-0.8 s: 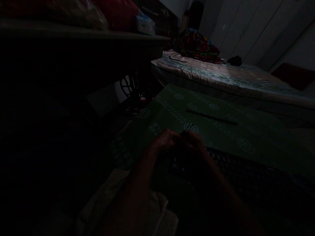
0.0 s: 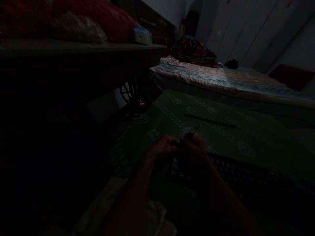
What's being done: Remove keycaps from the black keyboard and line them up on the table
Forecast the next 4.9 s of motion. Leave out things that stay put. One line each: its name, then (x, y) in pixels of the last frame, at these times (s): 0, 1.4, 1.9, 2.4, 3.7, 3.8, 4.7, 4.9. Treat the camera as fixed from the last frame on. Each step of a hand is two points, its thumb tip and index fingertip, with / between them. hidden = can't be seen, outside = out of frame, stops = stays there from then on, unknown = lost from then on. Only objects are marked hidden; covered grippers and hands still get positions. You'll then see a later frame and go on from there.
wire keycap puller: (190, 134) (181, 128) (173, 135) (185, 116) (183, 114) (183, 114) (190, 119) (192, 121)
black keycap: hidden (173, 142) (173, 135) hidden hidden hidden hidden (183, 117)
left hand: (177, 149)/(179, 150) (174, 141)/(173, 138) (172, 140)/(172, 131) (168, 132)/(167, 132) (171, 136)/(171, 137) (171, 136)/(171, 137) (171, 134)/(170, 135) (176, 133)/(176, 131)
right hand: (181, 140)/(183, 142) (184, 138)/(179, 136) (175, 142)/(171, 139) (183, 120)/(183, 119) stops

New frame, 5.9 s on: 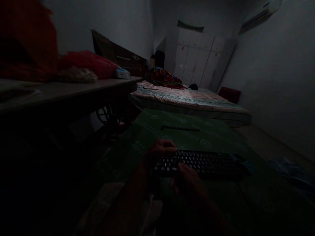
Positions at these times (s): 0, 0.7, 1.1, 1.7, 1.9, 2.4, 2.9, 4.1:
wire keycap puller: (178, 163) (179, 156) (179, 150) (179, 146) (174, 145) (170, 143) (166, 145) (164, 144)
left hand: (178, 150)/(176, 151) (170, 144)/(169, 146) (171, 144)/(169, 147) (170, 145)/(169, 147) (167, 145)/(166, 147) (163, 145)/(163, 145) (161, 150)/(163, 150) (160, 154)/(164, 154)
right hand: (180, 162)/(172, 168) (185, 167)/(185, 159) (188, 159)/(190, 150) (183, 144)/(181, 143) (179, 142)/(178, 142) (170, 140)/(171, 143) (166, 143)/(167, 148) (164, 142)/(165, 146)

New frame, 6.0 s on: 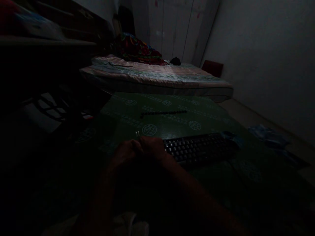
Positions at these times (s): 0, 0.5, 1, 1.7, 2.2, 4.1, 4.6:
wire keycap puller: (140, 139) (138, 136) (148, 136) (148, 142) (146, 145) (148, 134) (152, 133)
right hand: (132, 145)/(141, 145) (132, 141)/(140, 143) (137, 137)/(142, 143) (143, 139)/(146, 142) (140, 147)/(142, 149) (138, 136)/(143, 148) (141, 133)/(146, 144)

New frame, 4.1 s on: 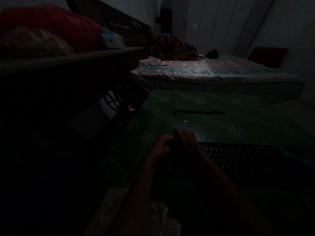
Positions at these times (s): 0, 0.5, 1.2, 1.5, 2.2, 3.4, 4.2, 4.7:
wire keycap puller: (183, 130) (187, 129) (189, 133) (191, 130) (180, 130) (179, 128) (180, 111) (177, 111)
black keycap: hidden hidden (176, 140) (174, 138) (170, 134) (168, 132) (177, 115) (175, 115)
left hand: (176, 149)/(179, 147) (180, 149)/(184, 146) (177, 144)/(177, 142) (174, 139)/(172, 138) (170, 135)/(167, 135) (165, 132)/(164, 130) (159, 130)/(160, 131) (163, 132)/(164, 134)
right hand: (174, 131)/(177, 142) (178, 128)/(180, 139) (188, 120)/(182, 135) (186, 122)/(179, 131) (170, 138)/(170, 133) (170, 137)/(170, 132) (180, 117)/(178, 117) (179, 115)/(179, 115)

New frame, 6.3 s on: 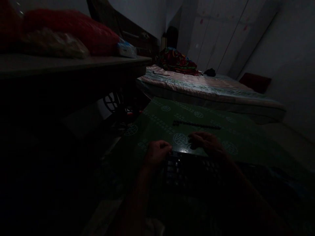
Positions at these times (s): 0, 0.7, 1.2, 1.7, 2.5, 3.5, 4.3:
wire keycap puller: (194, 140) (186, 144) (183, 147) (188, 142) (196, 140) (182, 143) (182, 149)
left hand: (172, 148)/(172, 148) (177, 161)/(180, 162) (177, 158)/(176, 161) (179, 159)/(181, 161) (182, 157)/(184, 156) (177, 148)/(174, 146) (178, 153)/(176, 147)
right hand: (192, 135)/(189, 137) (181, 154)/(180, 155) (179, 150)/(179, 154) (182, 146)/(182, 152) (190, 141)/(187, 147) (183, 146)/(179, 149) (178, 155)/(174, 150)

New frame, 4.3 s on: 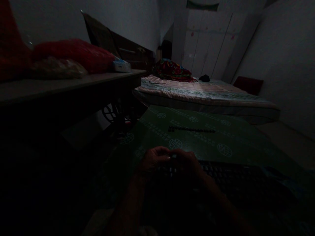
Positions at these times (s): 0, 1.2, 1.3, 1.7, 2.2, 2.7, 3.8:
wire keycap puller: (176, 155) (177, 128) (177, 128) (177, 128) (177, 127) (195, 130) (182, 154)
black keycap: (172, 157) (176, 132) stops
left hand: (171, 159)/(170, 153) (166, 152)/(165, 152) (166, 152)/(165, 152) (166, 152)/(165, 153) (166, 152)/(166, 153) (169, 154)/(168, 154) (177, 166)/(179, 167)
right hand: (172, 161)/(168, 156) (178, 133)/(176, 132) (177, 133)/(176, 132) (177, 133)/(176, 133) (177, 132)/(176, 130) (195, 123)/(189, 132) (177, 158)/(177, 162)

